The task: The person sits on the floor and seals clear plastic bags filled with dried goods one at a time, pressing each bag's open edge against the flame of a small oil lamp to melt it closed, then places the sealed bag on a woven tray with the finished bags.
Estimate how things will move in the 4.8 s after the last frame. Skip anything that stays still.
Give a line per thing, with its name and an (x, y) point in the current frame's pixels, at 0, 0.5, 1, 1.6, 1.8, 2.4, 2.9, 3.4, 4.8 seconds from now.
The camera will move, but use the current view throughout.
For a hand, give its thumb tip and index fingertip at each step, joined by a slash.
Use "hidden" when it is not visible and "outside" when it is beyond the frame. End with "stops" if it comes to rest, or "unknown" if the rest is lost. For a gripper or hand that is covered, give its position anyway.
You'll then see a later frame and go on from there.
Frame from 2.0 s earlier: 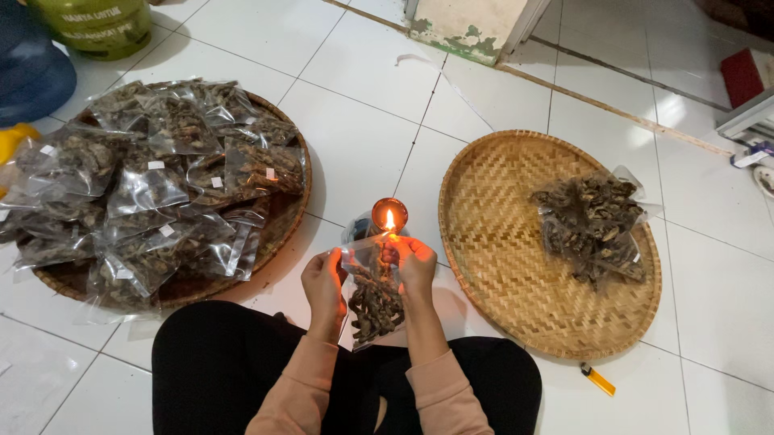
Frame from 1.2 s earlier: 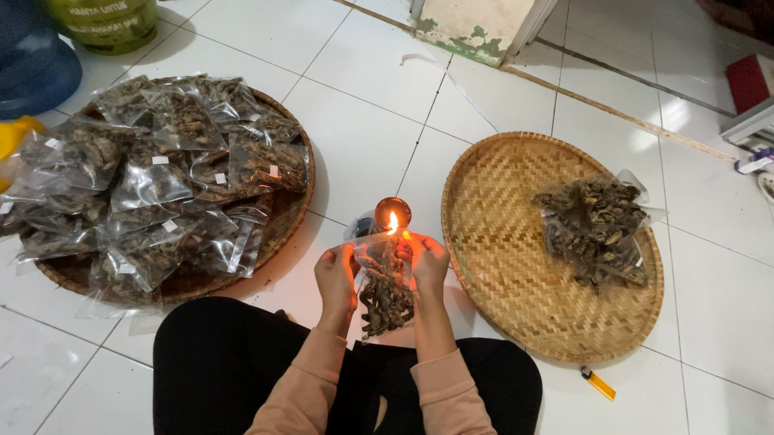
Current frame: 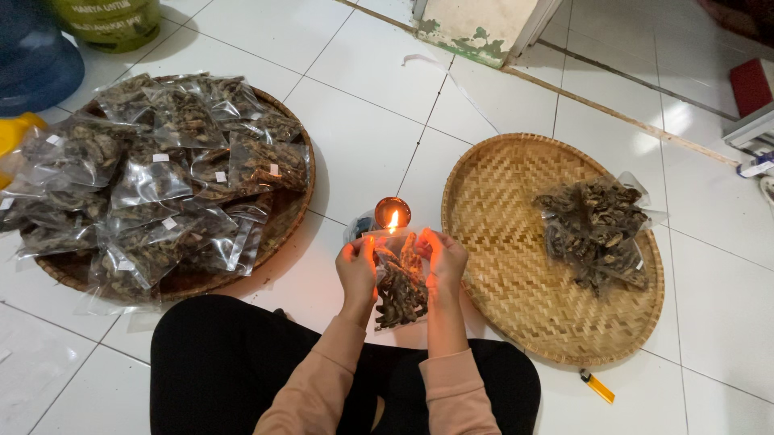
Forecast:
clear plastic bag of dried goods: (399, 283) (408, 281) (415, 281) (422, 280) (423, 281) (415, 280) (405, 282) (398, 284) (379, 286)
left hand: (369, 238)/(372, 238) (378, 236)/(381, 237) (387, 235)/(393, 238) (396, 233)/(402, 236) (394, 236)/(402, 237) (383, 238)/(393, 240) (371, 238)/(376, 238) (362, 239)/(365, 240) (340, 242)/(343, 245)
right hand: (429, 228)/(426, 232) (438, 229)/(436, 234) (449, 232)/(447, 234) (458, 232)/(457, 236) (458, 233)/(456, 236) (449, 230)/(446, 234) (435, 229)/(433, 233) (426, 228)/(423, 232) (405, 230)/(400, 232)

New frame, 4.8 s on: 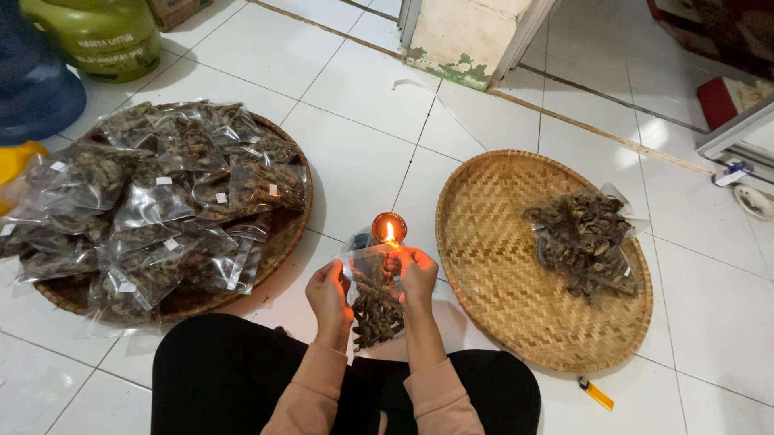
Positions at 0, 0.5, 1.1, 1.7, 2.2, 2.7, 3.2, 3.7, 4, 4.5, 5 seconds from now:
clear plastic bag of dried goods: (376, 302) (384, 299) (385, 299) (408, 332) (414, 338) (419, 335) (410, 341) (400, 326) (392, 319) (390, 317) (388, 309)
left hand: (336, 260)/(339, 263) (349, 254)/(352, 257) (355, 259)/(338, 251) (399, 305)/(402, 290) (410, 311)/(408, 311) (406, 310)/(401, 307) (409, 314)/(403, 304) (399, 293)/(391, 286) (389, 277)/(386, 280) (372, 266)/(373, 267) (363, 260)/(367, 264)
right hand: (400, 246)/(395, 248) (410, 243)/(408, 247) (408, 252)/(405, 254) (419, 301)/(422, 300) (427, 310)/(431, 308) (444, 305)/(443, 301) (428, 300)/(417, 298) (416, 281)/(410, 280) (411, 275)/(402, 275) (404, 263)/(400, 265) (399, 256)/(395, 260)

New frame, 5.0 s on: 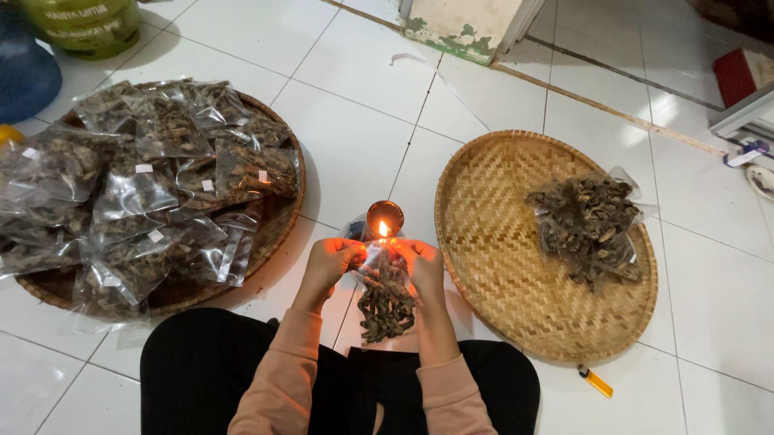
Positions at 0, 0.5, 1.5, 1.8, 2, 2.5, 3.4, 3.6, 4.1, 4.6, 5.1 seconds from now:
clear plastic bag of dried goods: (387, 297) (388, 295) (394, 292) (396, 291) (399, 291) (405, 290) (408, 290) (405, 289) (397, 290) (390, 292) (397, 291)
left hand: (360, 248)/(365, 251) (361, 244)/(366, 249) (368, 241)/(373, 244) (368, 241)/(375, 245) (369, 240)/(375, 247) (376, 239)/(380, 244) (376, 240)/(380, 240) (371, 242)/(375, 242) (357, 244)/(359, 244) (346, 249)/(350, 249) (359, 244)/(363, 246)
right hand: (398, 242)/(394, 247) (400, 240)/(396, 244) (411, 237)/(409, 241) (414, 236)/(413, 240) (416, 235)/(414, 238) (425, 235)/(423, 236) (430, 233)/(428, 236) (423, 232)/(420, 236) (409, 232)/(408, 236) (402, 232)/(399, 236) (412, 233)/(410, 238)

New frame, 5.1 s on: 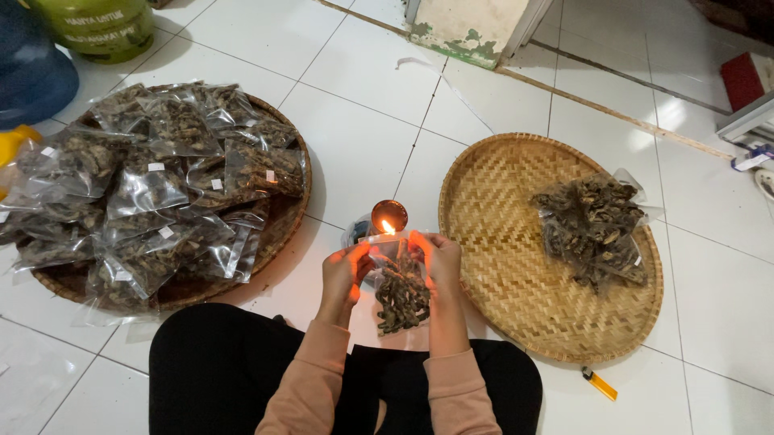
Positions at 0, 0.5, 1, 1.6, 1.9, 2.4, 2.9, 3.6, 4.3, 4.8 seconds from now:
clear plastic bag of dried goods: (400, 291) (414, 288) (423, 288) (439, 314) (434, 327) (425, 342) (397, 343) (293, 263) (252, 187) (264, 187)
left hand: (364, 245)/(367, 246) (381, 238)/(386, 243) (395, 238)/(398, 239) (406, 268)/(416, 260) (420, 305)/(411, 260) (397, 302)/(407, 277) (385, 315)/(388, 301) (269, 234)/(272, 229) (262, 202)/(232, 170) (314, 281)/(306, 267)
right hand: (416, 233)/(414, 239) (435, 234)/(434, 237) (448, 235)/(447, 235) (470, 274)/(467, 274) (449, 283)/(447, 283) (424, 297)/(424, 297) (398, 301)/(391, 308) (440, 260)/(437, 259) (569, 261)/(553, 268) (472, 328)/(473, 316)

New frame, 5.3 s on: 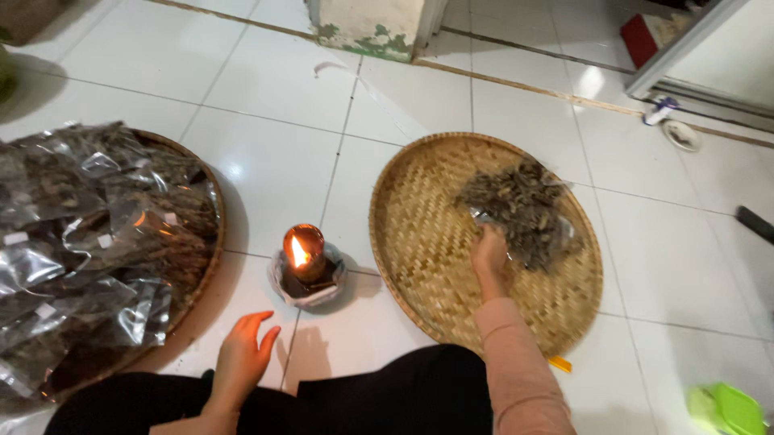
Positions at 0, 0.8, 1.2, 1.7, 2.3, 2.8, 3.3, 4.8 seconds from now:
clear plastic bag of dried goods: (502, 203) (486, 200) (608, 178) outside (336, 425) (327, 429) outside (335, 399)
left hand: (276, 329)/(268, 313) (291, 329)/(288, 313) (362, 343)/(358, 317) (366, 361)/(340, 269) (341, 329)/(346, 318) (315, 325)/(321, 319) (316, 340)/(319, 339) (313, 335)/(328, 334)
right hand: (474, 228)/(475, 217) (510, 192)/(506, 187) (704, 129)/(712, 129) (447, 320)/(446, 320) (399, 318)/(399, 300) (397, 313)/(399, 303) (349, 344)/(373, 300) (380, 330)/(372, 326)

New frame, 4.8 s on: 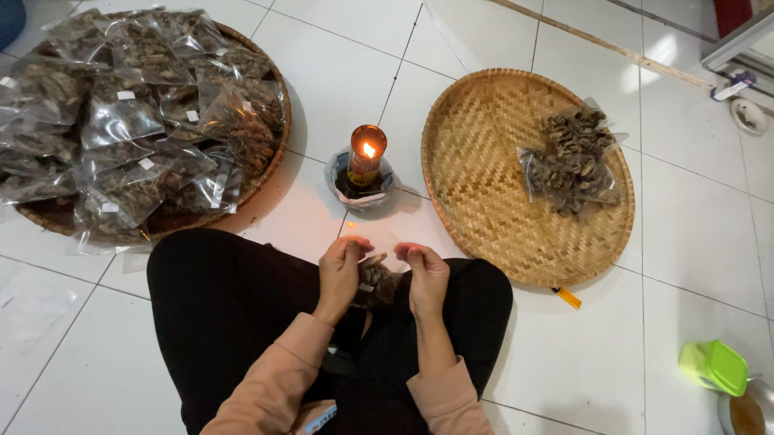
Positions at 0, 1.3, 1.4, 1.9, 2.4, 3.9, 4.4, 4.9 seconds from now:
clear plastic bag of dried goods: (379, 280) (392, 280) (394, 277) (383, 261) (385, 259) (398, 278) (389, 279) (396, 269)
left hand: (355, 238)/(367, 242) (371, 260)/(378, 245) (366, 254)/(375, 248) (366, 251)/(370, 230) (359, 255)/(357, 242) (395, 258)/(391, 255) (349, 232)/(365, 223) (387, 247)/(387, 245)
right hand: (412, 247)/(404, 244) (434, 247)/(436, 239) (439, 251)/(440, 244) (414, 262)/(418, 245) (411, 249)/(411, 244) (430, 257)/(420, 250) (433, 237)/(432, 243) (409, 236)/(413, 241)

